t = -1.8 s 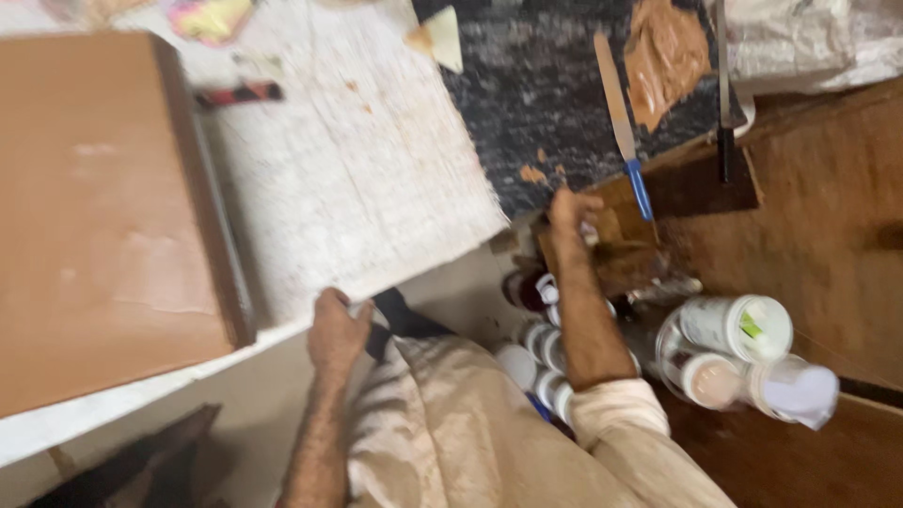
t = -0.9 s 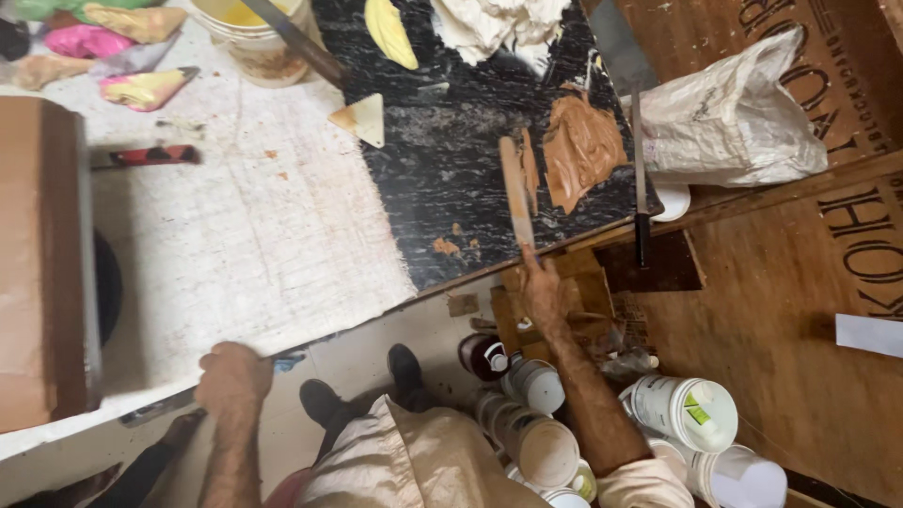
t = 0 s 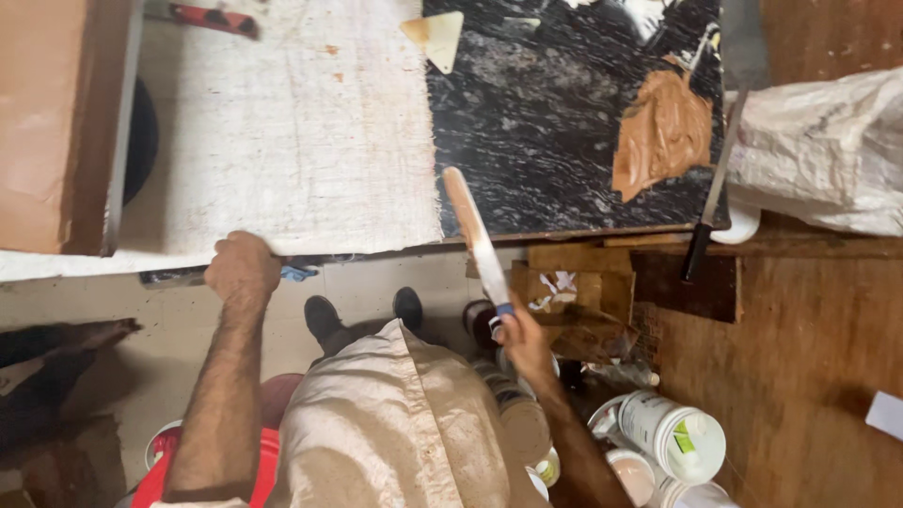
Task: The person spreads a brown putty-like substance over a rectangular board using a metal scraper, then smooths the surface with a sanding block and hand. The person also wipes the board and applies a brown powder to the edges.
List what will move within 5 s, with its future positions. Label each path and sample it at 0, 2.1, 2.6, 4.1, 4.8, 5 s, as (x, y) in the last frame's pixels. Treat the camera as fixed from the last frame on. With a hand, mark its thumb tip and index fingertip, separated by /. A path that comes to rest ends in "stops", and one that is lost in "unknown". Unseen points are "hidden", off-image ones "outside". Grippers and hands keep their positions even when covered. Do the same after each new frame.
blue-handled palette knife: (480, 251) (580, 197) stops
frayed beige rag: hidden outside (19, 344) (318, 404) (250, 419) (321, 503)
left hand: (285, 258)/(238, 249) outside (8, 333)/(11, 323) (297, 361)/(330, 354) (241, 406)/(281, 375) outside
right hand: (509, 312)/(516, 287) (328, 402)/(350, 377) (315, 388)/(331, 364) (364, 432)/(373, 394) (295, 499)/(300, 454) (357, 488)/(339, 443)

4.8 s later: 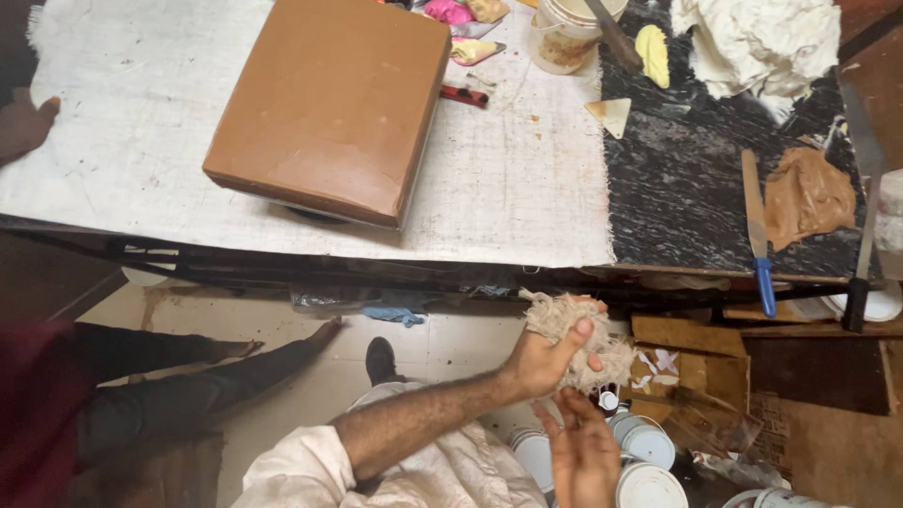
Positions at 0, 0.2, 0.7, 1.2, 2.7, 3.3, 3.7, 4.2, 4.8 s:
brown frosted rectangular cake on board: (332, 106) (332, 106) (332, 106) (332, 106) (292, 96) (264, 67) (300, 56) (285, 93) (316, 93)
frayed beige rag: (578, 341) (629, 424) (608, 377) (585, 336) (538, 213) (465, 140) (433, 221) (501, 187) (633, 230)
left hand: (585, 324)/(599, 313) (641, 437)/(652, 420) (623, 372)/(614, 386) (585, 292)/(590, 315) (351, 211)/(337, 192) (340, 217)/(326, 197) (337, 215)/(323, 195) (343, 213)/(330, 194) (358, 235)/(336, 224)
right hand: (591, 427)/(587, 394) (638, 432)/(615, 393) (608, 386)/(614, 375) (571, 367)/(616, 340) (505, 217)/(532, 203) (441, 134)/(454, 115) (409, 236)/(414, 208) (500, 194)/(490, 194) (663, 202)/(661, 212)

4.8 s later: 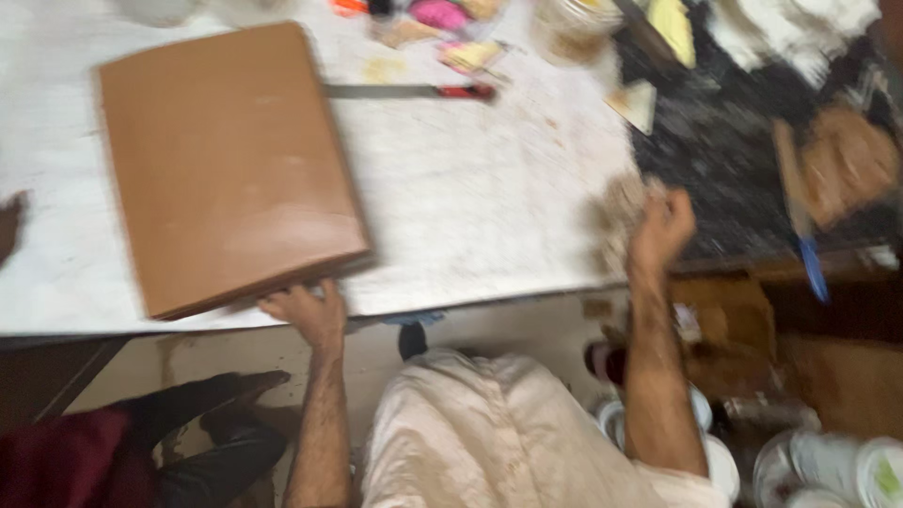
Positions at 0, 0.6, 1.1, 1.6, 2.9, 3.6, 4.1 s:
brown frosted rectangular cake on board: (233, 169) (236, 217) stops
frayed beige rag: (621, 219) (594, 196) (594, 196) (596, 178) (583, 92) stops
small white plastic bucket: hidden hidden hidden (726, 265) (689, 214) (681, 208) (700, 206)
round white bucket lid: hidden hidden hidden hidden (674, 200) (636, 97) (621, 116)
plastic bag of brown powder: hidden hidden hidden hidden hidden (668, 208) (714, 197)
left hand: (327, 277)/(299, 270) (404, 293)/(380, 272) (458, 255)/(414, 236) (617, 220)/(605, 180) (688, 198)/(634, 151) (618, 118)/(576, 94) (658, 213)/(636, 170)
right hand: (653, 192)/(651, 204) (600, 363)/(606, 347) (727, 261)/(724, 262) (736, 257)/(723, 251) (715, 213)/(740, 207) (700, 244)/(737, 213) (762, 182)/(757, 175)

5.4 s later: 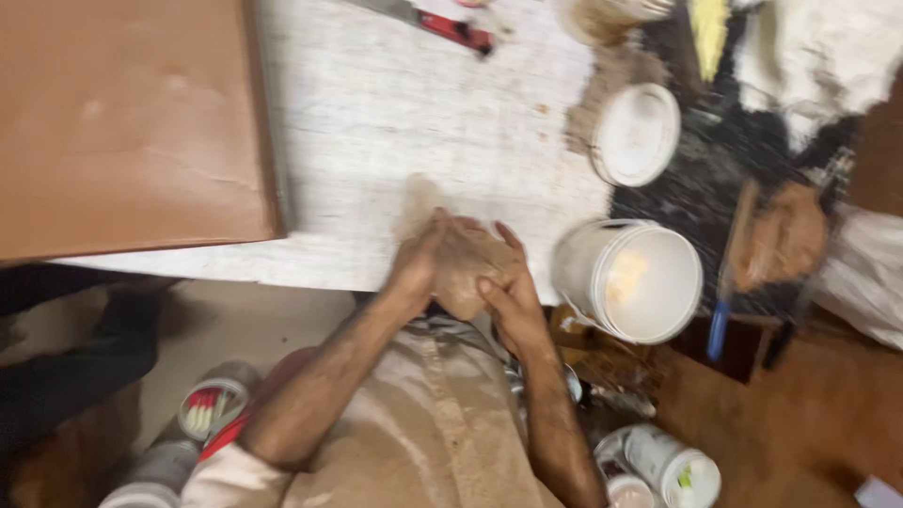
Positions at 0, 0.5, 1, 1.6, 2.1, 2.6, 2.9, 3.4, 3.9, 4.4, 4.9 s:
brown frosted rectangular cake on board: (127, 120) (127, 120) (127, 120) (127, 120) (127, 120) (127, 120) (127, 120) (127, 120) (196, 70) (180, 126) (161, 144)
plastic bag of brown powder: (463, 257) (466, 191) (442, 155) (447, 159) (486, 222) (505, 217) (552, 209) (603, 209) (555, 200) stops
heap of brown crumb powder: hidden hidden (381, 158) (381, 158) (381, 158) (381, 158) (381, 158) (381, 158) (381, 158) (352, 157) (376, 133)
left hand: (439, 212)/(463, 223) (450, 197)/(446, 191) (398, 184)/(416, 166) (404, 199)/(415, 179) (447, 224)/(438, 175) (490, 226)/(482, 166) (526, 241)/(506, 165) (393, 294)/(398, 262) (206, 314)/(188, 260) (171, 293)/(131, 242) (195, 302)/(166, 260)
right hand: (477, 279)/(502, 223) (487, 214)/(505, 184) (456, 170)/(477, 129) (468, 194)/(498, 144) (520, 252)/(508, 223) (531, 214)/(496, 194) (578, 220)/(547, 195) (592, 234)/(556, 205) (438, 243)/(454, 228) (352, 167)/(363, 137) (407, 123)/(387, 118)

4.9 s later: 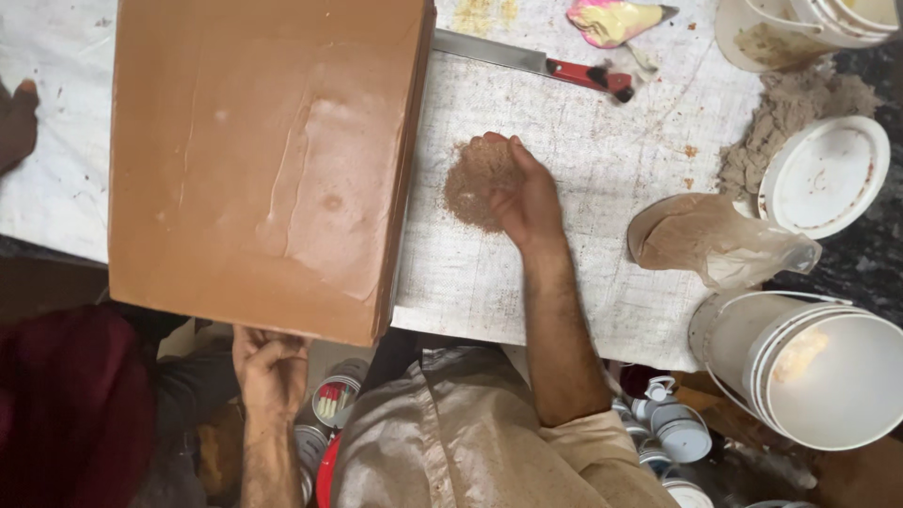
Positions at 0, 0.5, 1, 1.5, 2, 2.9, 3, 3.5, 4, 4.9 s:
brown frosted rectangular cake on board: (265, 158) (281, 142) (253, 165) (235, 178) (237, 176) (261, 177) (256, 173) (244, 166) (267, 162) (201, 164)
heap of brown crumb powder: (480, 181) (485, 245) stops
left hand: (292, 349)/(265, 306) (306, 345)/(285, 293) (319, 343)/(282, 293) (352, 332)/(283, 280) (315, 353)/(287, 319) (289, 351)/(266, 312) (305, 337)/(274, 297) (322, 334)/(270, 277) (290, 347)/(264, 306) (313, 369)/(276, 310)
right hand: (515, 141)/(491, 132) (521, 51)/(514, 13) (421, 201)/(416, 149) (436, 325)/(447, 252) (476, 47)/(465, 28) (442, 15)/(402, 16) (432, 60)/(408, 74) (460, 234)/(445, 237) (437, 183)/(491, 110) (387, 293)/(418, 264)

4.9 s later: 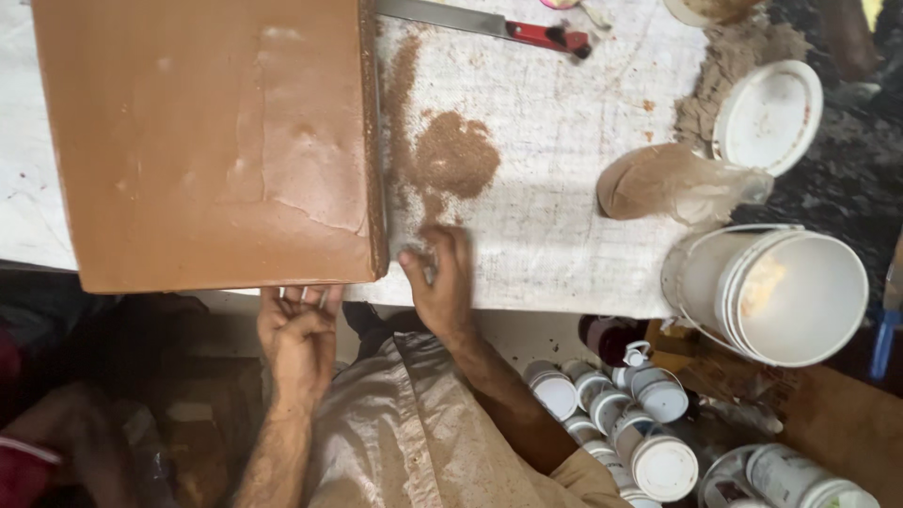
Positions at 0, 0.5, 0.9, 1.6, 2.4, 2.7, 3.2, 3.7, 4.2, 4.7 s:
brown frosted rectangular cake on board: (212, 127) (298, 153) (259, 169) (282, 152) (287, 154) (276, 150) (283, 157) (252, 147) (261, 130) (282, 128)
heap of brown crumb powder: (454, 155) (467, 157) (478, 158) (536, 155) stops
left hand: (328, 324)/(290, 265) (314, 356)/(281, 300) (358, 334)/(305, 276) (372, 317)/(326, 259) (381, 316)/(340, 262) (360, 305)/(327, 254) (356, 307)/(322, 252) (358, 282)/(304, 227) (343, 293)/(295, 233) (338, 302)/(318, 251)
right hand: (397, 254)/(423, 229) (483, 150)/(502, 125) (511, 130)/(496, 122) (475, 134)/(466, 91) (571, 55)/(562, 23) (461, 23)/(436, 31) (474, 54)/(454, 54) (461, 230)/(454, 227) (478, 152)/(524, 84) (489, 47)/(468, 57)

